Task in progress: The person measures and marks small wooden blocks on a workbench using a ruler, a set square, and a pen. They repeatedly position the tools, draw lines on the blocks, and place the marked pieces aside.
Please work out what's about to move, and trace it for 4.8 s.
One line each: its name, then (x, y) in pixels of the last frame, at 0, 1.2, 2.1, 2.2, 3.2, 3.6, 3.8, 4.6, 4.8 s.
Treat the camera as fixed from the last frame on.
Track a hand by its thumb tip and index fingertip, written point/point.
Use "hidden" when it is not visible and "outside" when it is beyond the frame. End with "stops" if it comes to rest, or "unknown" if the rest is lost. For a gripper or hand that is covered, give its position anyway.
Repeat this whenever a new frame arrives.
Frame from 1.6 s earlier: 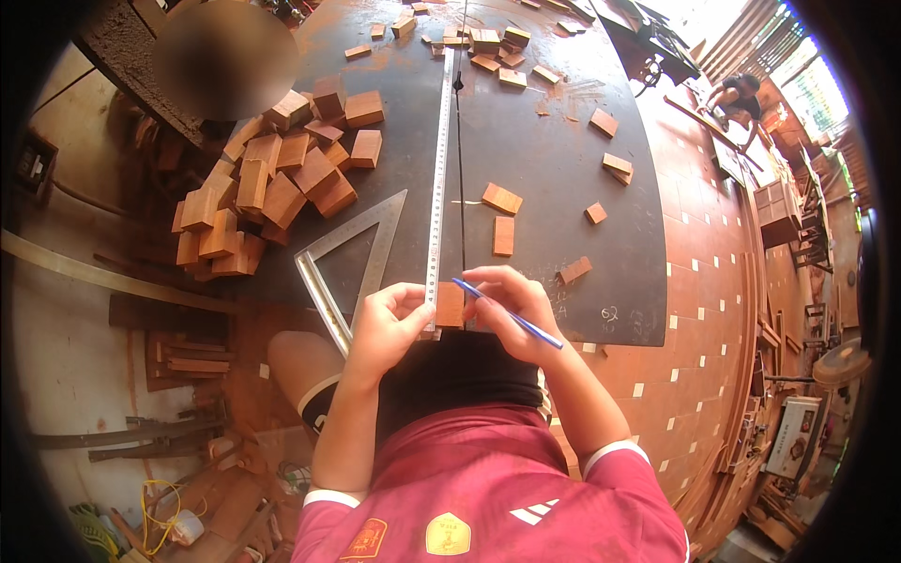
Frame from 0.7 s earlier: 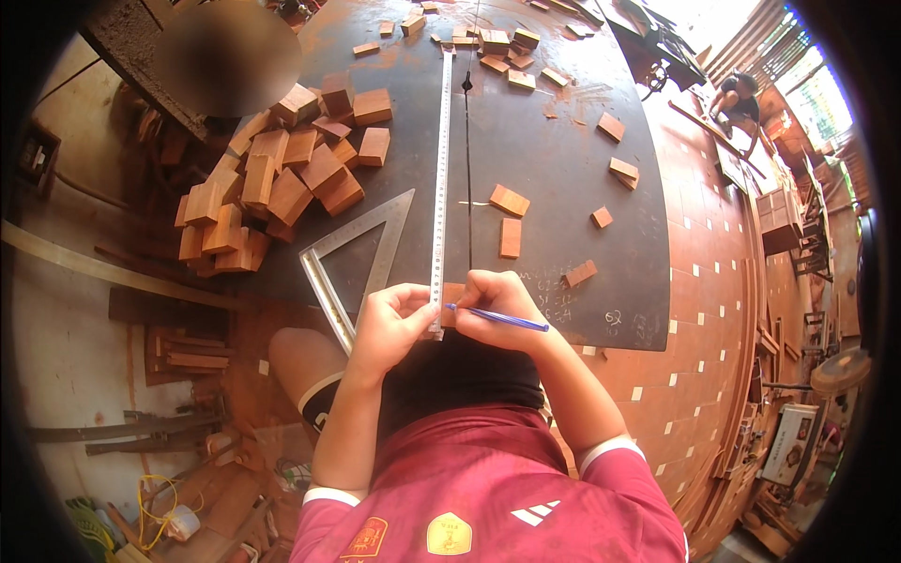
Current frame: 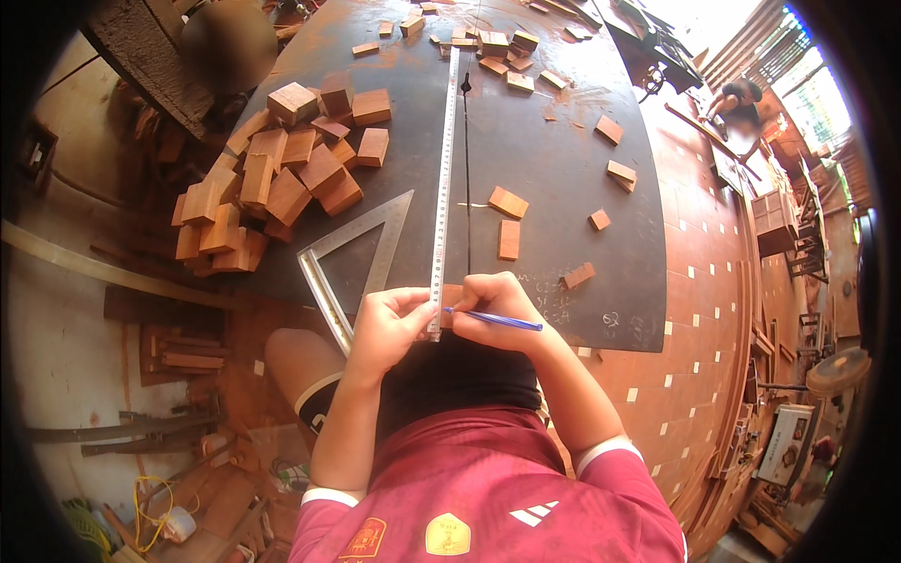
long steel ruler: (443, 190) (443, 190) (400, 196) stops
metal triangular set square: (355, 263) (355, 263) (355, 263) (352, 274) (330, 303) (394, 294) stops
blue ballpoint pen: (494, 318) (498, 317) (494, 339) (490, 338) (497, 333) (494, 307) (493, 302) (485, 310) (486, 309)
left hand: (436, 305)/(441, 293) (437, 303)/(441, 292) (325, 308)/(306, 310) (327, 312)/(309, 312) (346, 367)/(339, 355) (403, 349)/(400, 345) stops
right hand: (452, 318)/(470, 317) (454, 310)/(471, 309) (446, 320)/(461, 322) (444, 320)/(458, 321) (463, 305)/(471, 305) (459, 298)/(465, 296) (457, 294)/(466, 295) (447, 296)/(464, 299) (449, 300)/(468, 303)

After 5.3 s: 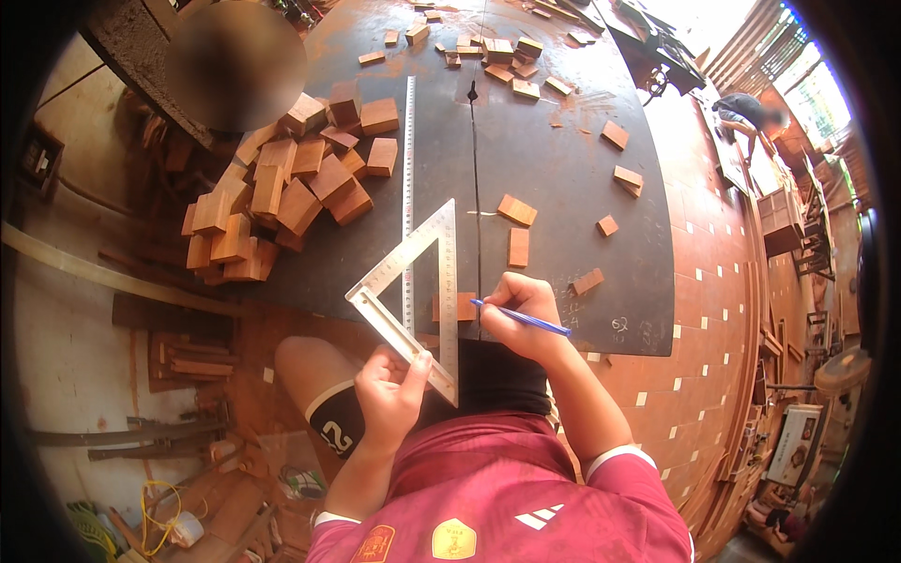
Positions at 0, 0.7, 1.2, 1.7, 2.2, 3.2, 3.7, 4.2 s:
metal triangular set square: (417, 298) (427, 298) (370, 289) (377, 255) (375, 263) stops
blue ballpoint pen: (521, 317) (514, 314) (543, 334) (573, 346) (564, 354) stops
left hand: (424, 354)/(421, 353) (434, 354)/(430, 353) (366, 346)/(363, 334) (358, 296)/(336, 273) (434, 312)/(433, 295) (441, 300)/(425, 275) (392, 333)/(382, 341) (417, 332)/(418, 342)
right hand: (482, 307)/(494, 312) (478, 300)/(492, 307) (505, 323)/(516, 326) (563, 317)/(570, 317) (557, 325)/(564, 327) stops

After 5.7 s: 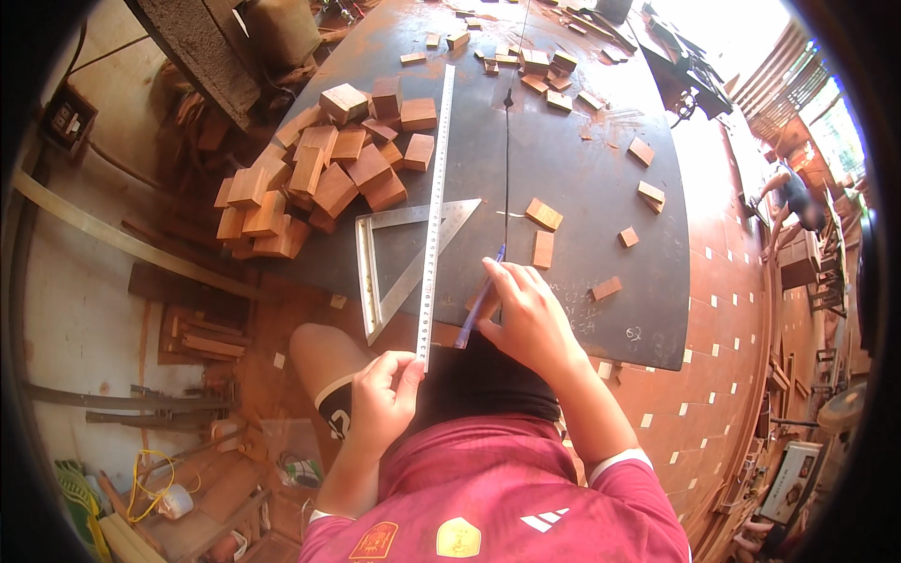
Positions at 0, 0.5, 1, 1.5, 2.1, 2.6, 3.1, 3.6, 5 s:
long steel ruler: (435, 211) (424, 203) (432, 192) (434, 200) (466, 195) (468, 192) (460, 195) (472, 195) (470, 199)
blue ballpoint pen: (481, 297) (486, 285) (535, 325) (522, 306) (511, 315) (517, 316) (530, 315) (518, 324) (516, 323)
left hand: (418, 361)/(414, 363) (415, 352)/(412, 355) (418, 350)/(414, 352) (421, 349)/(417, 352) (449, 321)/(445, 321) (452, 323)/(447, 323) stops
right hand: (484, 320)/(490, 263) (486, 296)/(506, 258) (513, 319)/(527, 296) (487, 323)/(513, 299) (487, 334)/(503, 308) (485, 329)/(510, 313) (496, 301)/(492, 295) (471, 319)/(495, 315) (470, 321)/(494, 317)

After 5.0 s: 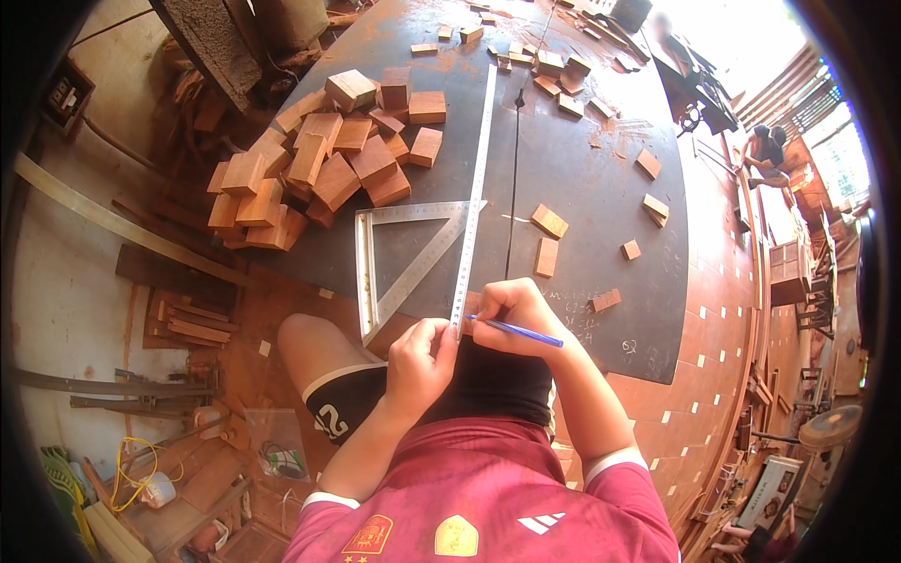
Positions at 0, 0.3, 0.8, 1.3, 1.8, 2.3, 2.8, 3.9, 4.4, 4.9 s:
metal triangular set square: (404, 253) (404, 253) (404, 253) (404, 253) (404, 253) (404, 253) (404, 253) (404, 253) (402, 256) (378, 271)
blue ballpoint pen: (515, 331) (516, 330) (513, 329) (515, 329) (516, 329) (520, 322) (518, 319) (518, 320) (527, 320) (489, 332)
right hand: (469, 326)/(493, 323) (471, 326)/(494, 324) (466, 328)/(496, 323) (468, 330)/(497, 323) (471, 328)/(498, 324) (470, 314)/(491, 314) (475, 310)/(495, 310) (475, 311)/(495, 315) (480, 308)/(496, 307) (470, 343)/(480, 298)

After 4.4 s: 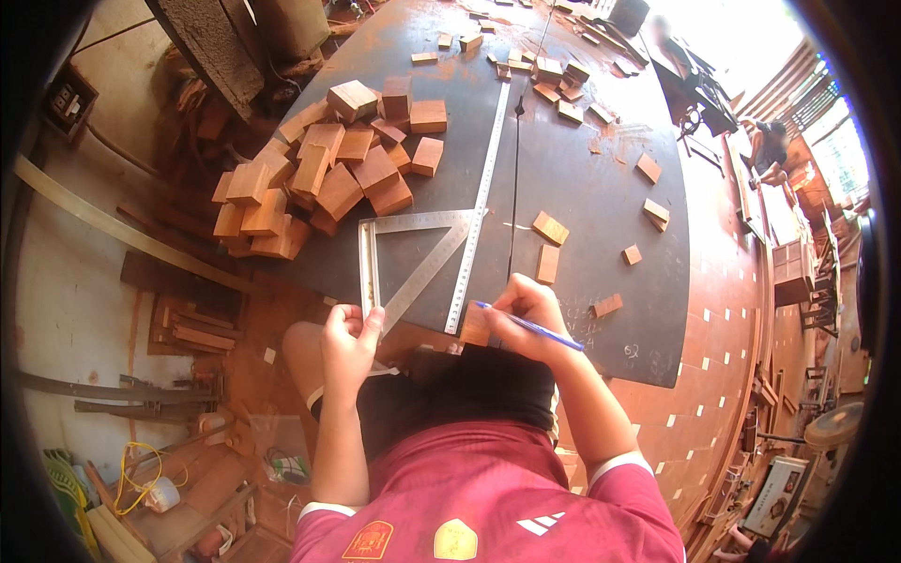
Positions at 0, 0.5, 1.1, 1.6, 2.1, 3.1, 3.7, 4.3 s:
metal triangular set square: (407, 263) (382, 278) (354, 287) (427, 305) (432, 308) (434, 315) stops
blue ballpoint pen: (531, 327) (493, 339) (495, 327) (512, 335) (530, 335) (522, 330) stops
small reddish wooden block: (476, 324) (481, 324) (481, 310) (492, 314) (494, 312) (487, 310) stops
left hand: (377, 309)/(366, 313) (347, 307)/(349, 319) (328, 349)/(333, 347) (404, 363)/(406, 376) (421, 362)/(420, 374) (432, 374)/(433, 379) stops
right hand: (484, 314)/(500, 313) (474, 349)/(484, 305) (479, 328)/(495, 293) (489, 329)/(508, 297) (502, 313)/(505, 306) (492, 311)/(501, 316) stops

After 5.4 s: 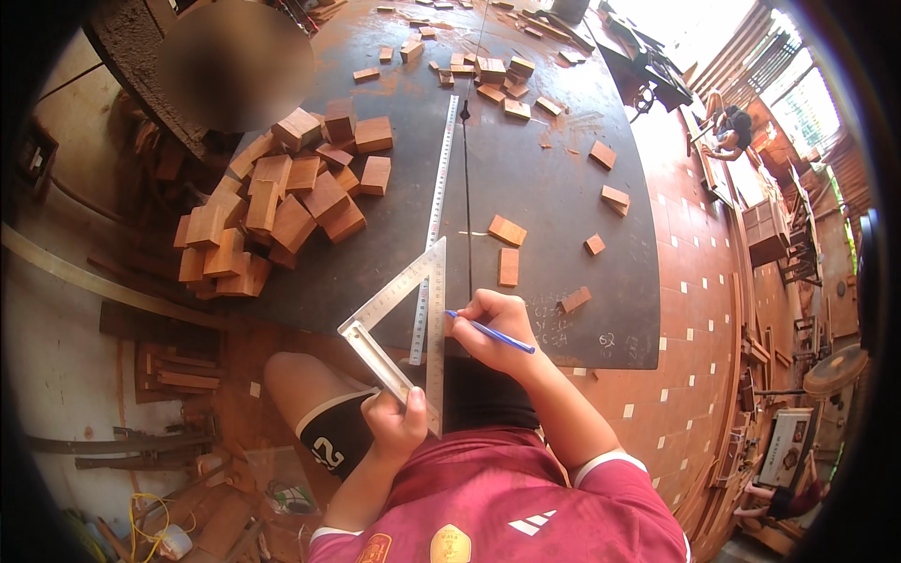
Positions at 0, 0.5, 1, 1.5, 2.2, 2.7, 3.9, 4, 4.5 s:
blue ballpoint pen: (490, 332) (489, 332) (491, 334) (490, 343) (514, 344) (512, 342) stops
right hand: (458, 319)/(468, 323) (452, 318)/(471, 325) (456, 324)/(465, 328) (454, 334)/(468, 337) (475, 331)/(483, 333) (475, 325)/(477, 324) stops

